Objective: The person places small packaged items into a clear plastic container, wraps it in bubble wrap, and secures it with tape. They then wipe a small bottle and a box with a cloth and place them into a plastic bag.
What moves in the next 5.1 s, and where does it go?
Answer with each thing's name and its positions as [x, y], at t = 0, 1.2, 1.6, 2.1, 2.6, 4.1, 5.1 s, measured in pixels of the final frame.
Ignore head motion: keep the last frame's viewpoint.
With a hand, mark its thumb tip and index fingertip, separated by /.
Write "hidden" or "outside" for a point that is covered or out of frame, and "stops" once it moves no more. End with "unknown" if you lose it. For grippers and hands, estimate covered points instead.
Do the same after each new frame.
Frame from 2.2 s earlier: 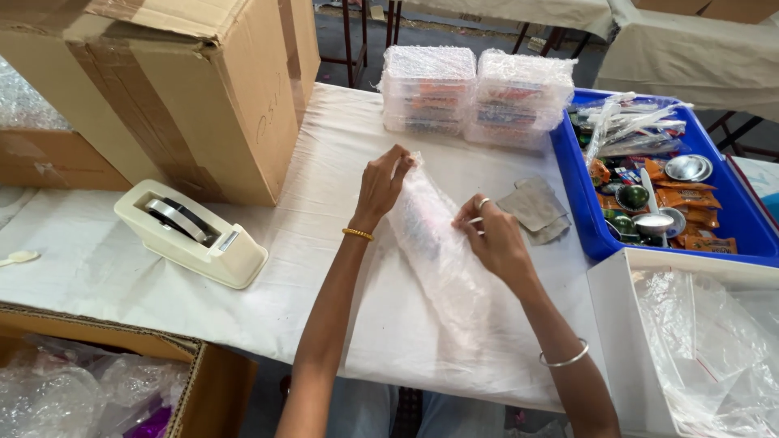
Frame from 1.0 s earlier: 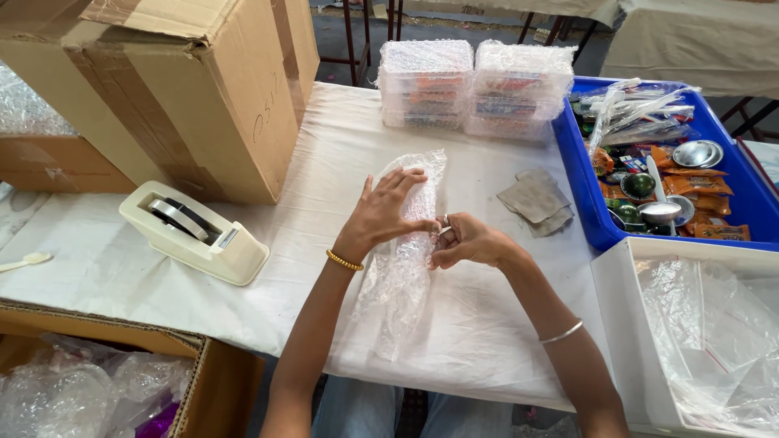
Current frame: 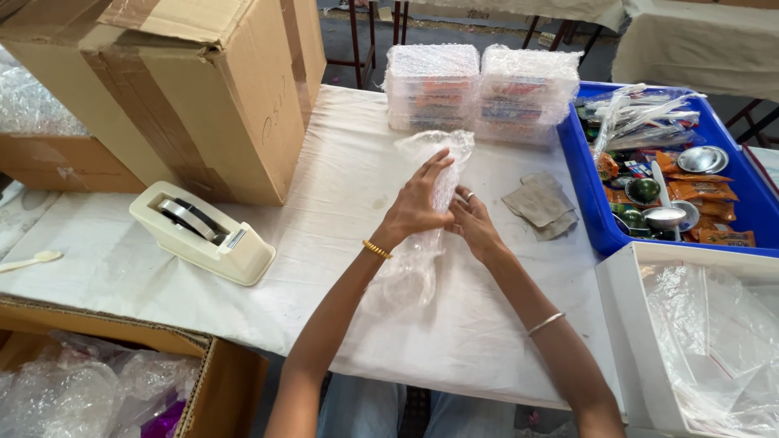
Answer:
clear plastic container in bubble wrap: [427, 209] [424, 203] [429, 199] [435, 189] [433, 182] [424, 199] [423, 201]
left hand: [451, 216]/[451, 159] [450, 207]/[434, 147] [452, 200]/[435, 147] [460, 197]/[444, 141] [457, 191]/[440, 137] [452, 202]/[438, 144] [428, 173]/[435, 143]
right hand: [449, 199]/[451, 188] [438, 176]/[453, 167] [280, 216]/[290, 196] [228, 219]/[245, 232] [276, 237]/[285, 243] [444, 176]/[461, 194] [451, 199]/[458, 204]

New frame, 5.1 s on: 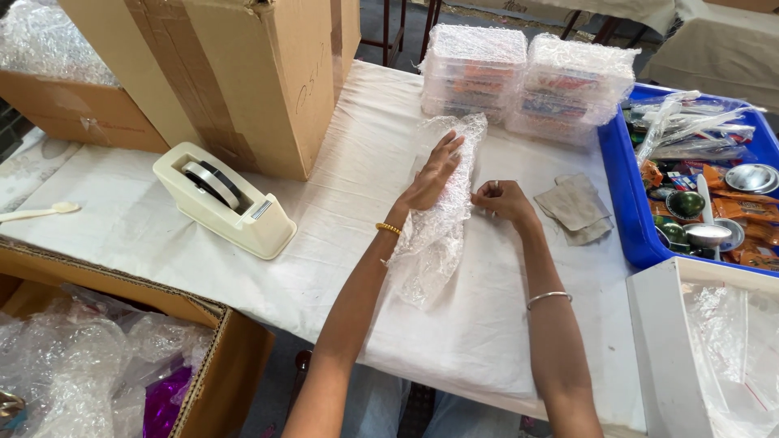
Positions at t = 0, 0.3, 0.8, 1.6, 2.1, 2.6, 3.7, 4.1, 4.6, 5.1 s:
clear plastic container in bubble wrap: [444, 195] [446, 194] [457, 193] [506, 173] [516, 187] [526, 182] [510, 188] [507, 186] [502, 189] [500, 196]
left hand: [453, 166]/[464, 136] [460, 170]/[460, 133] [451, 176]/[441, 133] [507, 174]/[503, 116] [531, 189]/[524, 149] [527, 191]/[527, 153] [510, 164]/[507, 152] [515, 167]/[509, 136] [507, 170]/[505, 158] [501, 166]/[494, 155]
right hand: [472, 196]/[479, 201] [491, 165]/[489, 176] [492, 156]/[494, 163] [551, 145]/[574, 115] [540, 152]/[589, 122] [614, 137]/[630, 132] [515, 181]/[526, 153] [532, 161]/[540, 147] [530, 173]/[549, 153] [511, 175]/[519, 164]

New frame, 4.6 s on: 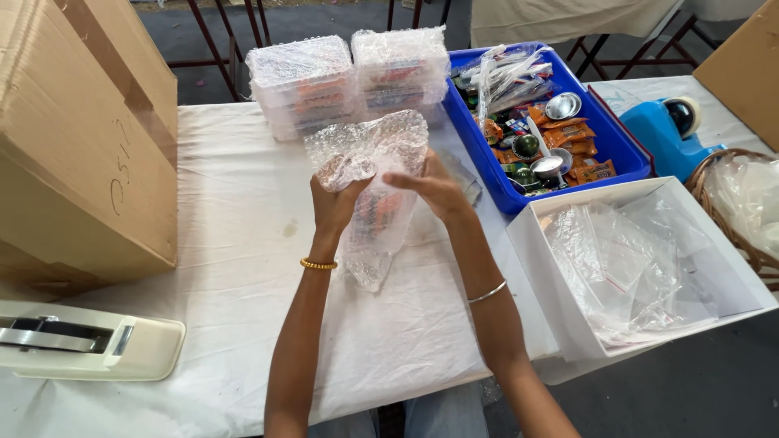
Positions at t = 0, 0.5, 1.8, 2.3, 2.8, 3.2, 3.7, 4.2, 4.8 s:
left hand: [372, 176]/[366, 164] [366, 173]/[355, 164] [371, 180]/[389, 173] [392, 192]/[374, 153] [388, 200]/[382, 174] [367, 187]/[372, 168] [383, 202]/[377, 166] [363, 187]/[362, 155] [377, 180]/[362, 157]
right hand: [393, 172]/[405, 143] [376, 180]/[380, 166] [380, 184]/[393, 150] [385, 170]/[393, 157] [382, 176]/[387, 157] [374, 183]/[371, 169] [386, 181]/[383, 172] [373, 194]/[369, 190] [372, 200]/[366, 193]

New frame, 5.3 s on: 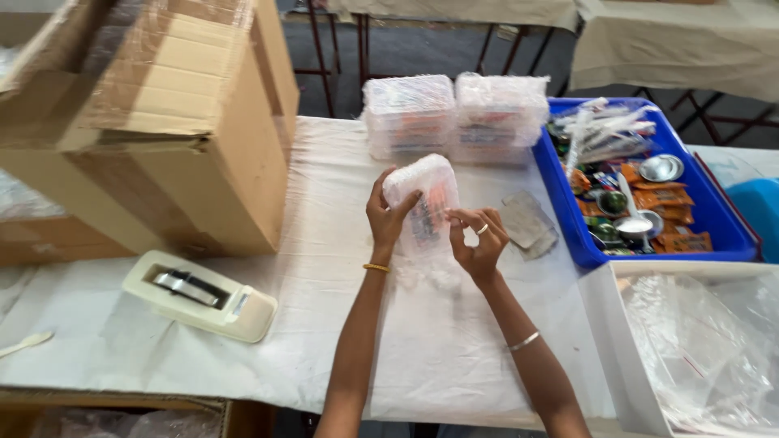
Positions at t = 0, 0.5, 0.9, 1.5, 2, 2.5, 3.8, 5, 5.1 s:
clear plastic container in bubble wrap: [426, 204] [393, 211] [396, 206] [399, 205] [395, 205] [397, 208] [416, 208] [415, 199] [421, 193]
left hand: [421, 195]/[396, 167] [370, 197]/[345, 189] [373, 195]/[349, 189] [375, 194]/[351, 188] [384, 200]/[354, 189] [396, 203]/[362, 186] [414, 226]/[389, 191] [427, 217]/[394, 179] [422, 208]/[391, 176]
right hand: [453, 217]/[448, 214] [236, 289]/[249, 268] [211, 282]/[229, 285] [270, 295]/[285, 305] [409, 188]/[399, 196] [393, 189]/[398, 205] [406, 204]/[444, 149] [416, 211]/[428, 174] [419, 208]/[440, 166]

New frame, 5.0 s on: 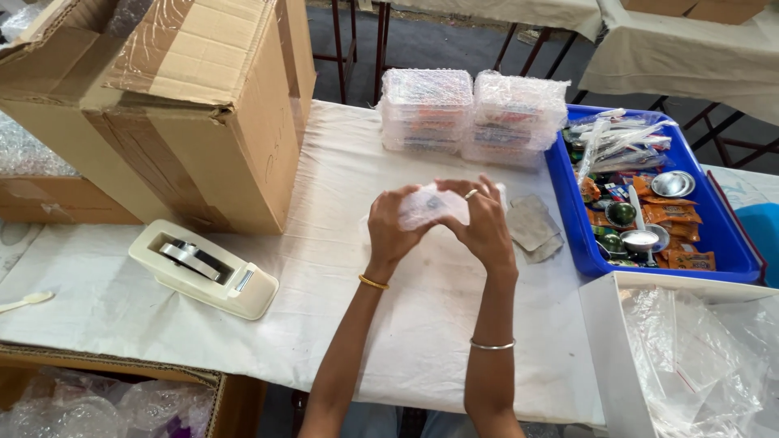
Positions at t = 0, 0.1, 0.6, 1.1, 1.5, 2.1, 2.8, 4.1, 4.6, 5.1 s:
clear plastic container in bubble wrap: [433, 207] [440, 201] [446, 209] [437, 210] [444, 211] [450, 210] [452, 215] [445, 220] [443, 221] [440, 211]
left hand: [443, 225]/[413, 185] [439, 216]/[409, 181] [445, 215]/[430, 176] [434, 189]/[424, 179] [453, 185]/[431, 171] [434, 193]/[428, 169] [457, 201]/[444, 177] [449, 216]/[447, 185] [443, 209]/[442, 193] [446, 205]/[428, 183]
right hand: [435, 219]/[450, 182] [439, 216]/[464, 175] [463, 201]/[476, 179] [476, 204]/[481, 187] [458, 210]/[475, 181] [467, 187]/[482, 178] [460, 201]/[480, 175] [463, 223]/[455, 213] [449, 227]/[442, 221] [444, 238]/[443, 232]

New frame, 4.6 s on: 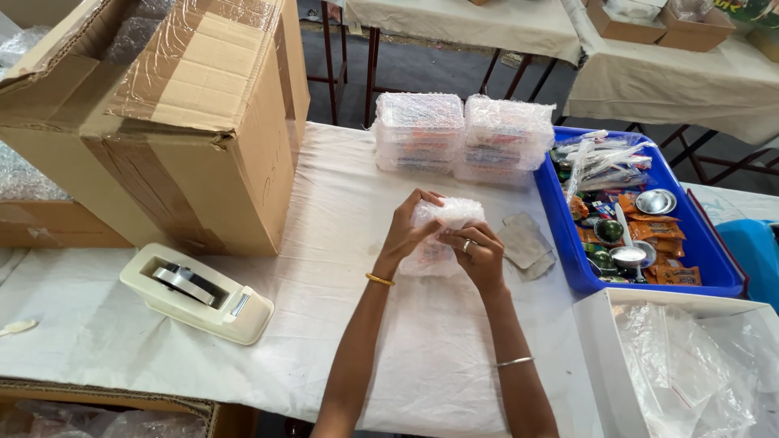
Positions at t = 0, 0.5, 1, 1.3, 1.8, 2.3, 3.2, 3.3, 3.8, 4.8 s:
clear plastic container in bubble wrap: [443, 234] [439, 223] [392, 220] [378, 223] [381, 214] [381, 213] [383, 222] [384, 221] [393, 221] [398, 220]
left hand: [443, 222]/[441, 205] [446, 218]/[426, 196] [371, 201]/[348, 194] [344, 196]/[319, 194] [325, 199]/[300, 199] [355, 201]/[338, 197] [379, 210]/[350, 202] [381, 212]/[352, 202] [385, 214]/[355, 203] [397, 218]/[368, 204]
right hand: [449, 239]/[442, 234] [443, 250]/[443, 245] [301, 272]/[300, 257] [213, 276]/[227, 284] [246, 270]/[258, 282] [288, 287]/[295, 291] [395, 209]/[390, 206] [392, 207]/[386, 209] [390, 206]/[391, 216] [393, 207]/[412, 216]

